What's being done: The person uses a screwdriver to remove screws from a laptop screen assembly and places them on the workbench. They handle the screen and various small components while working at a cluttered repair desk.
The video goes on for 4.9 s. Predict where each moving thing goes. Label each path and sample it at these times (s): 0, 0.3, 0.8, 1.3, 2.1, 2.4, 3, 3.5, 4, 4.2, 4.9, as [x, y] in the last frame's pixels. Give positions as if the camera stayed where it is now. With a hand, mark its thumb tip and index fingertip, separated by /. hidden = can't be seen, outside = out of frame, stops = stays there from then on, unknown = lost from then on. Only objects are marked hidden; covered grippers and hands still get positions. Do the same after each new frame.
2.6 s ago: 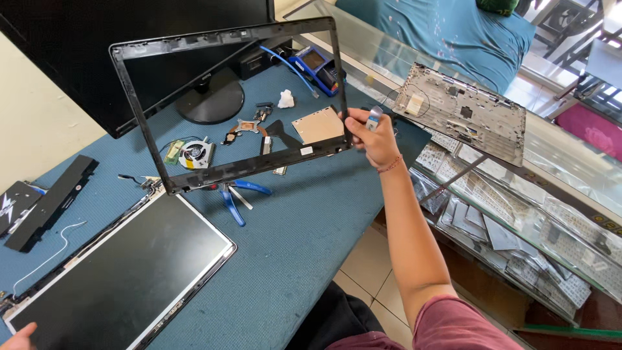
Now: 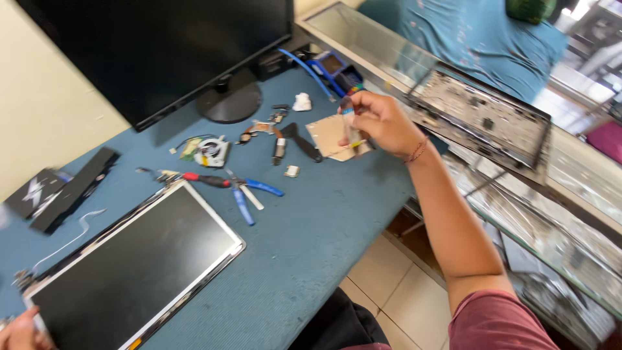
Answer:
small flat blade case with yellow label: [352, 130] [198, 162] [197, 178] [200, 185] [203, 194] [207, 197] [215, 206] stops
red and black screwdriver: [199, 178] [199, 178] [199, 178] [199, 178] [199, 178] [199, 178] [199, 178] [199, 178] [199, 178] [208, 176] [216, 147]
right hand: [349, 123]/[343, 113] [219, 159]/[235, 152] [208, 190]/[199, 182] [189, 212]/[189, 212] [208, 211]/[208, 205] [202, 204]/[194, 197] [204, 198]/[199, 195] [204, 198]/[199, 195] [219, 167]/[210, 164] [218, 179]/[216, 169] [215, 147]/[214, 141]

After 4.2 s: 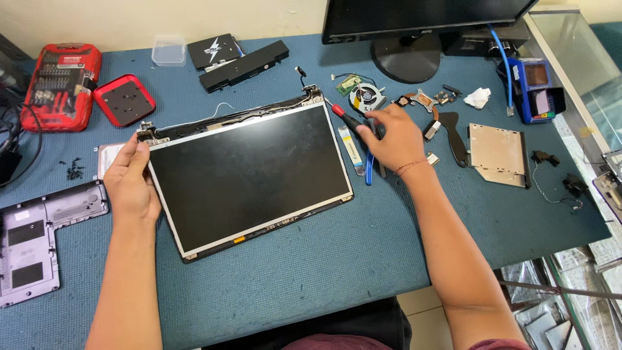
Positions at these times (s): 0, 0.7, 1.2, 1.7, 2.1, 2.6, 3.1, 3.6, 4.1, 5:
laptop screen assembly: [249, 177] [249, 175] [250, 173] [263, 182] [266, 185] [268, 180] stops
red and black screwdriver: [347, 119] [379, 97] [396, 95] [386, 93] [367, 51] [343, 70] [343, 73] [337, 76] [336, 76] [347, 63]
left hand: [141, 147]/[137, 135] [147, 145]/[138, 132] [155, 146]/[145, 130] [178, 160]/[158, 137] [185, 164]/[155, 136] [188, 163]/[163, 139] [186, 163]/[166, 141] [185, 162]/[167, 142] [191, 157]/[170, 138] [345, 53]/[357, 36]
right hand: [364, 128]/[367, 118] [392, 98]/[393, 91] [418, 90]/[413, 89] [383, 94]/[401, 72] [359, 50]/[381, 12] [335, 69]/[352, 35] [334, 71]/[351, 37] [324, 79]/[345, 51] [321, 83]/[338, 74] [337, 85]/[328, 71]

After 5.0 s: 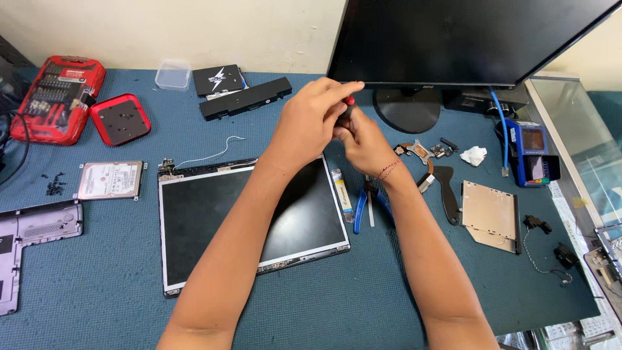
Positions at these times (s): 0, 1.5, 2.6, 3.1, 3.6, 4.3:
red and black screwdriver: [347, 109] [328, 113] [328, 112] [327, 113] [329, 122] [333, 113]
left hand: [343, 105]/[357, 91] [347, 110]/[322, 108] [342, 108]/[317, 111] [342, 112]/[342, 104] [361, 138]/[344, 102] [346, 112]/[327, 110]
right hand: [334, 129]/[328, 115] [321, 133]/[325, 111] [320, 129]/[325, 109] [327, 127]/[331, 90] [332, 137]/[326, 124] [317, 142]/[319, 127]

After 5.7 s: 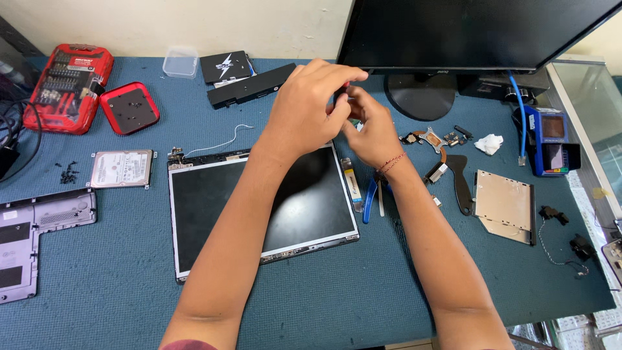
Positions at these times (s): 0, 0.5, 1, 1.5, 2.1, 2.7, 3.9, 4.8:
red and black screwdriver: [341, 97] [338, 101] [364, 72] [468, 53] [476, 62] [474, 64] [437, 85] [440, 76]
left hand: [338, 96]/[362, 77] [364, 98]/[340, 91] [339, 74]/[341, 67] [373, 103]/[367, 99] [390, 113]/[364, 98] [387, 111]/[361, 97] [384, 118]/[366, 105] [364, 88]/[363, 86]
right hand: [337, 116]/[335, 96] [332, 129]/[328, 108] [362, 95]/[372, 63] [458, 64]/[492, 10] [464, 76]/[503, 22] [461, 76]/[502, 23] [414, 101]/[439, 70] [423, 83]/[453, 57]

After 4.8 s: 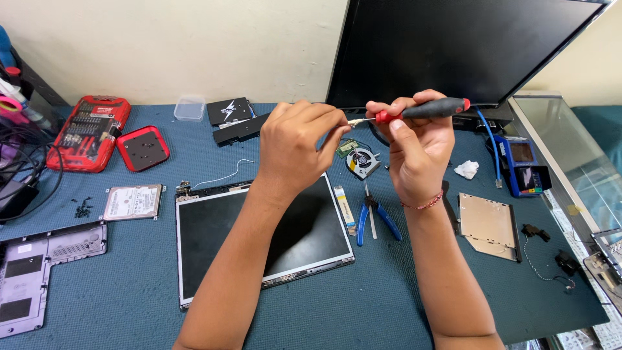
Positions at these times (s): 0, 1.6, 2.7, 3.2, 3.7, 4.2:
red and black screwdriver: [406, 114] [383, 138] outside outside outside outside
left hand: [346, 125]/[346, 123] [349, 138]/[358, 122] unknown
right hand: [394, 120]/[414, 99] [349, 146]/[349, 138] outside outside outside outside

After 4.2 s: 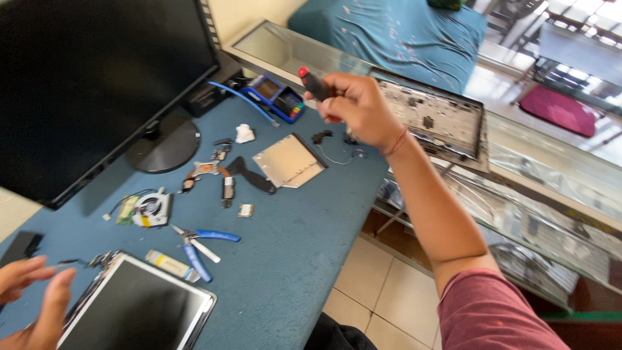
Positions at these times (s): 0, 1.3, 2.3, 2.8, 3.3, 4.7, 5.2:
laptop screen assembly: [136, 309] [136, 309] [136, 309] [136, 309] [136, 309] [136, 309] [167, 314]
red and black screwdriver: [319, 92] outside [18, 223] [31, 222] outside outside outside
left hand: [68, 273]/[42, 258] outside outside outside outside outside outside
right hand: [323, 104]/[311, 105] outside [34, 221]/[16, 182] [47, 221]/[31, 177] outside outside outside

